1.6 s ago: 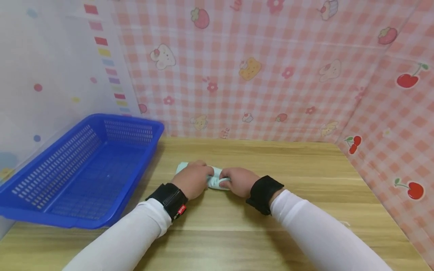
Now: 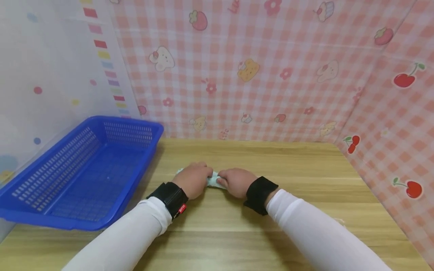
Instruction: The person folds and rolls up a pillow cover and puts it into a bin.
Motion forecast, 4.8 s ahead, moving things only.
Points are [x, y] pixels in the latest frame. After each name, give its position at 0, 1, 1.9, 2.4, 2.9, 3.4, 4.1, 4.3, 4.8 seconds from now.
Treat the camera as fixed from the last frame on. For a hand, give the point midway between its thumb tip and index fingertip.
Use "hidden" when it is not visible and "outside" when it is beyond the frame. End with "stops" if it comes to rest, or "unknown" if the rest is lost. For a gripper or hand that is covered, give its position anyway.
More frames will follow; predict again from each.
mint green pillow cover: [213, 180] [211, 181] [214, 182] [214, 182] [218, 181] [220, 182] [211, 180] [209, 178] [201, 164]
left hand: [208, 177] [209, 177] [210, 179] [210, 182] [215, 183] [215, 184] [216, 179] [214, 177] [207, 166]
right hand: [218, 181] [216, 179] [218, 179] [220, 185] [219, 186] [223, 188] [226, 185] [226, 181] [233, 177]

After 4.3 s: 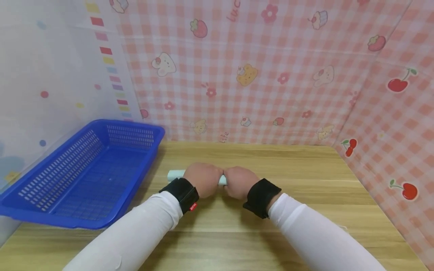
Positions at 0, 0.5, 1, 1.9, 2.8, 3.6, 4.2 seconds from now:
mint green pillow cover: [209, 179] [201, 165] [149, 140] [113, 163] [117, 175] [116, 176] [110, 176]
left hand: [213, 179] [207, 167] [164, 145] [118, 166] [118, 175] [124, 167] unknown
right hand: [225, 183] [233, 178] [250, 173] [264, 171] stops

